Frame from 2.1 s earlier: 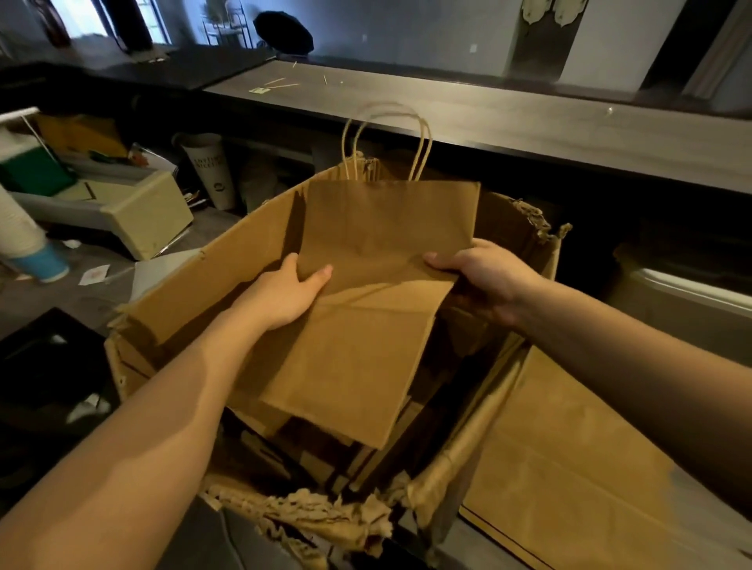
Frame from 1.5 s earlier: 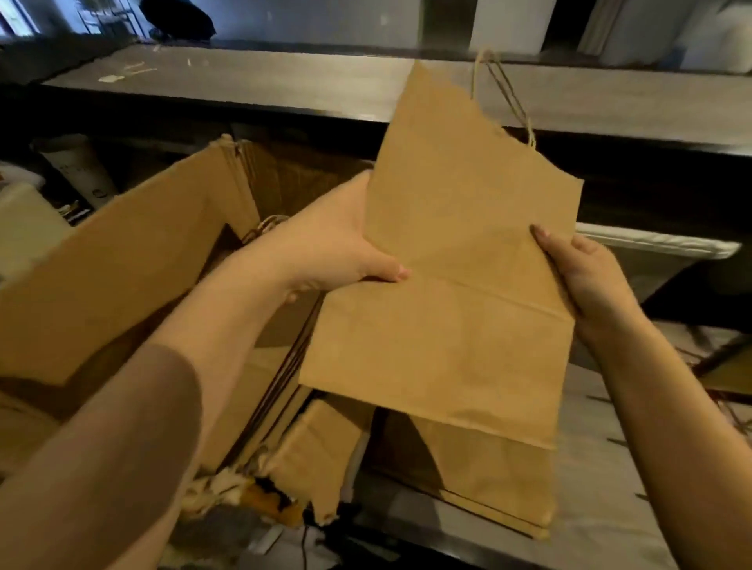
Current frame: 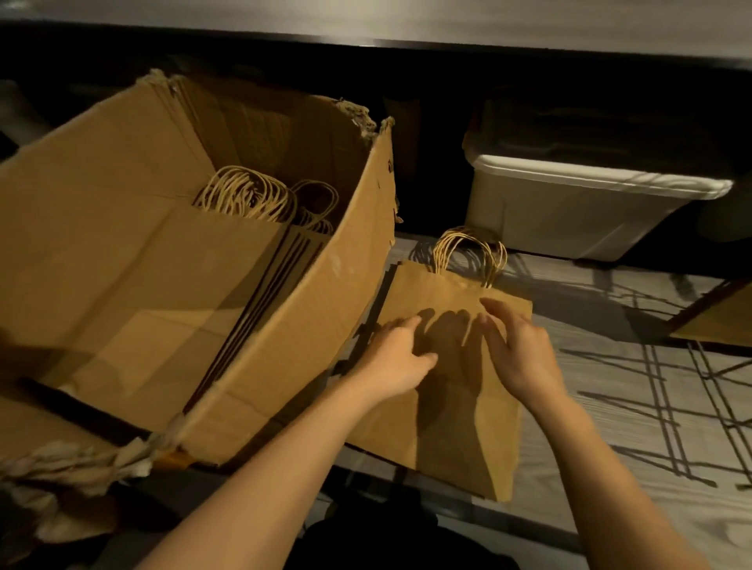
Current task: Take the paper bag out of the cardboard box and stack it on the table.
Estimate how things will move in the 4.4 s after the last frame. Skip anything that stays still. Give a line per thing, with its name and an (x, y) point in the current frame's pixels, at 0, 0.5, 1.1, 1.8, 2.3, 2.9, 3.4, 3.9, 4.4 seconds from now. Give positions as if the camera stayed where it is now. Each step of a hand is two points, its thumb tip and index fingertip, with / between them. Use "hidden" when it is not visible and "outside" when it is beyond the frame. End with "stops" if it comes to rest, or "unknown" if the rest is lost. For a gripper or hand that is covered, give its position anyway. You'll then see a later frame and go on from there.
brown paper bag with handles: (170, 311) (170, 311) (170, 311) (87, 310) (59, 308) (126, 295) (110, 235) (93, 223) (357, 183)
left hand: (438, 348)/(420, 307) (281, 73)/(296, 79) (157, 221)/(166, 204) (166, 240)/(173, 229) (147, 240)/(148, 225) (135, 235)/(137, 228) (104, 180)/(82, 190) (86, 164)/(114, 208) (280, 145)/(236, 130)
right hand: (478, 310)/(479, 295) (292, 109)/(295, 109) (210, 263)/(186, 173) (200, 247)/(188, 164) (137, 197)/(157, 189) (185, 173)/(177, 159) (179, 81)/(175, 79) (191, 77)/(165, 66) (512, 83)/(460, 58)

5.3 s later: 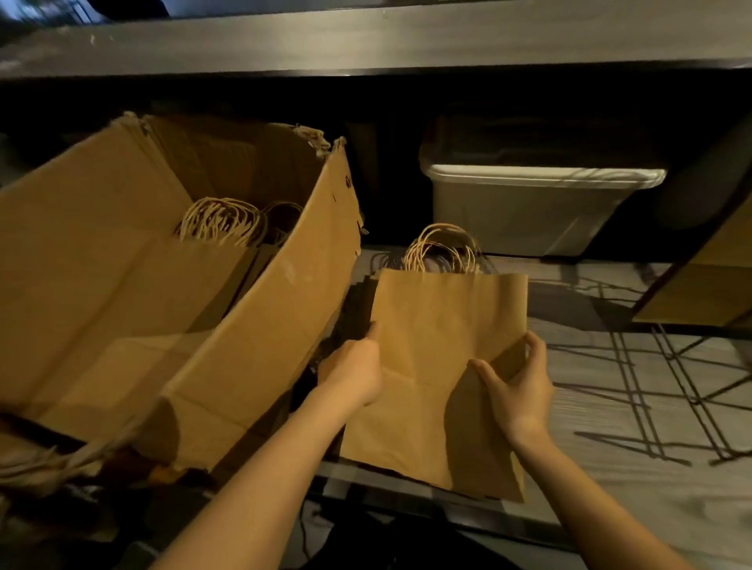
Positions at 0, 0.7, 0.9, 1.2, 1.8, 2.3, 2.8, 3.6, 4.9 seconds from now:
brown paper bag with handles: (437, 376) (419, 385) stops
brown paper bag with handles: (147, 335) (147, 335) (147, 335) (147, 335) (147, 335) (147, 335) (131, 348) (109, 281) (131, 185)
left hand: (377, 372)/(369, 312) (407, 330)/(395, 291) (388, 248)/(382, 211) (167, 116)/(172, 88) (112, 243)/(113, 245) (130, 254)/(135, 254) (116, 258)/(117, 265) (108, 236)/(60, 224) (62, 46)/(49, 56)
right hand: (473, 357)/(518, 326) (444, 296)/(469, 265) (398, 220)/(408, 195) (208, 95)/(212, 81) (162, 267)/(150, 180) (199, 316)/(193, 238) (209, 290)/(181, 219) (127, 167)/(119, 139) (196, 188)/(185, 155)

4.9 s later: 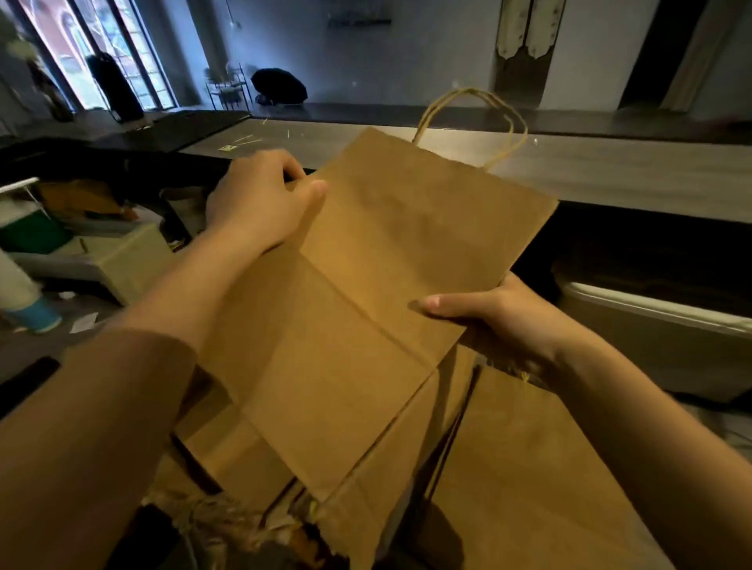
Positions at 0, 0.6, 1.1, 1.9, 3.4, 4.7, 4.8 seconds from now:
brown paper bag with handles: (370, 294) (593, 373) (574, 479) (514, 503) stops
brown paper bag with handles: hidden (284, 385) (284, 385) (284, 385) (284, 385) (262, 369) (267, 362)
left hand: (326, 173)/(308, 175) (536, 344)/(502, 282) (482, 449)/(482, 377) (584, 426)/(555, 367) (302, 331)/(307, 318) (263, 290)/(236, 284) (260, 290)/(235, 281)
right hand: (414, 302)/(415, 277) (644, 341)/(669, 308) (612, 455)/(674, 419) (588, 383)/(601, 367) (353, 388)/(334, 314) (324, 260)/(322, 236) (334, 256)/(330, 235)

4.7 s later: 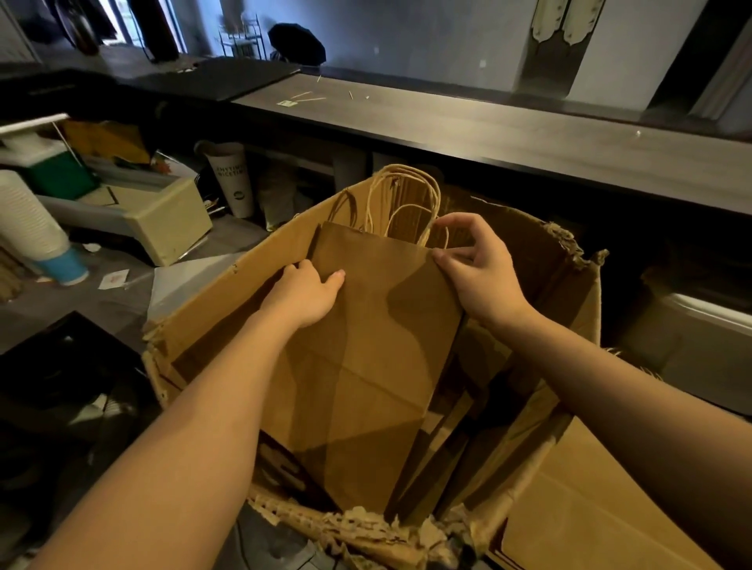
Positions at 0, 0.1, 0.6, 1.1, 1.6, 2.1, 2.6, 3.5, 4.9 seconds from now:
brown paper bag with handles: (358, 358) (363, 351) (371, 335) (378, 325) (505, 306) (716, 365) (694, 486) (627, 524) (627, 524)
left hand: (341, 268)/(305, 257) (339, 268)/(305, 254) (323, 231)/(328, 238) (307, 221)/(311, 224) (454, 215)/(424, 193) (664, 351)/(660, 252) (617, 466)/(612, 376) (657, 485)/(629, 427) (393, 286)/(386, 290)
right hand: (433, 245)/(435, 217) (442, 241)/(441, 217) (464, 224)/(471, 200) (446, 279)/(424, 248) (609, 298)/(591, 243) outside (713, 490)/outside (689, 488)/(681, 453) (422, 358)/(425, 277)

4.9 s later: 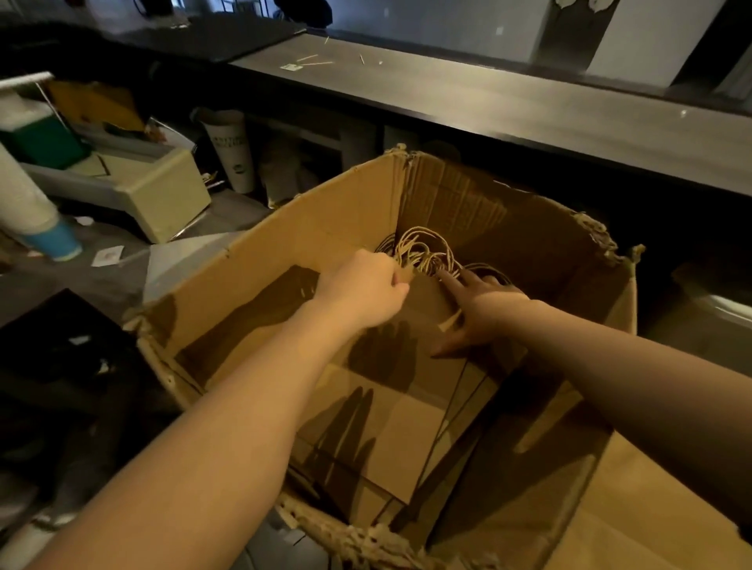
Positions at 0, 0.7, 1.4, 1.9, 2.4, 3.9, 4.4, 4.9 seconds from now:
brown paper bag with handles: (376, 388) (372, 367) (414, 301) (599, 355) outside (649, 526) (623, 518) (623, 518)
left hand: (407, 278)/(399, 282) (388, 282)/(361, 241) (370, 255)/(352, 277) (464, 255)/(465, 255) (666, 253)/(671, 256) (595, 494)/(543, 422) outside (448, 252)/(434, 247)
right hand: (433, 354)/(438, 267) (418, 281)/(436, 230) (552, 212)/(547, 197) outside outside (688, 529)/(726, 492) outside/(745, 311) (489, 210)/(474, 189)

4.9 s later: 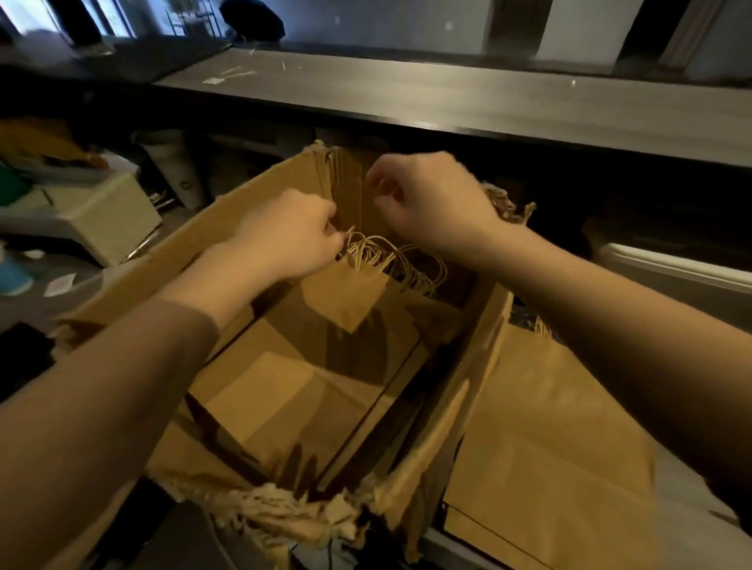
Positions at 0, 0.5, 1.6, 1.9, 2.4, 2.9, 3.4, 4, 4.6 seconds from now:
brown paper bag with handles: (311, 364) (311, 364) (302, 333) (314, 318) (293, 304) (429, 306) (670, 393) (611, 470) (556, 434)
left hand: (349, 231)/(341, 229) (314, 277)/(312, 271) (279, 220)/(279, 226) (281, 217)/(296, 237) (253, 168)/(246, 209) (322, 138)/(327, 168) (622, 262)/(583, 242) (556, 451)/(547, 342) (501, 413)/(501, 360)
right hand: (375, 187)/(362, 170) (355, 336)/(339, 254) (343, 220)/(333, 213) (364, 198)/(357, 193) (388, 175)/(393, 153) (547, 219)/(476, 236) outside/(681, 378) (674, 470)/(703, 444) (596, 449)/(653, 416)

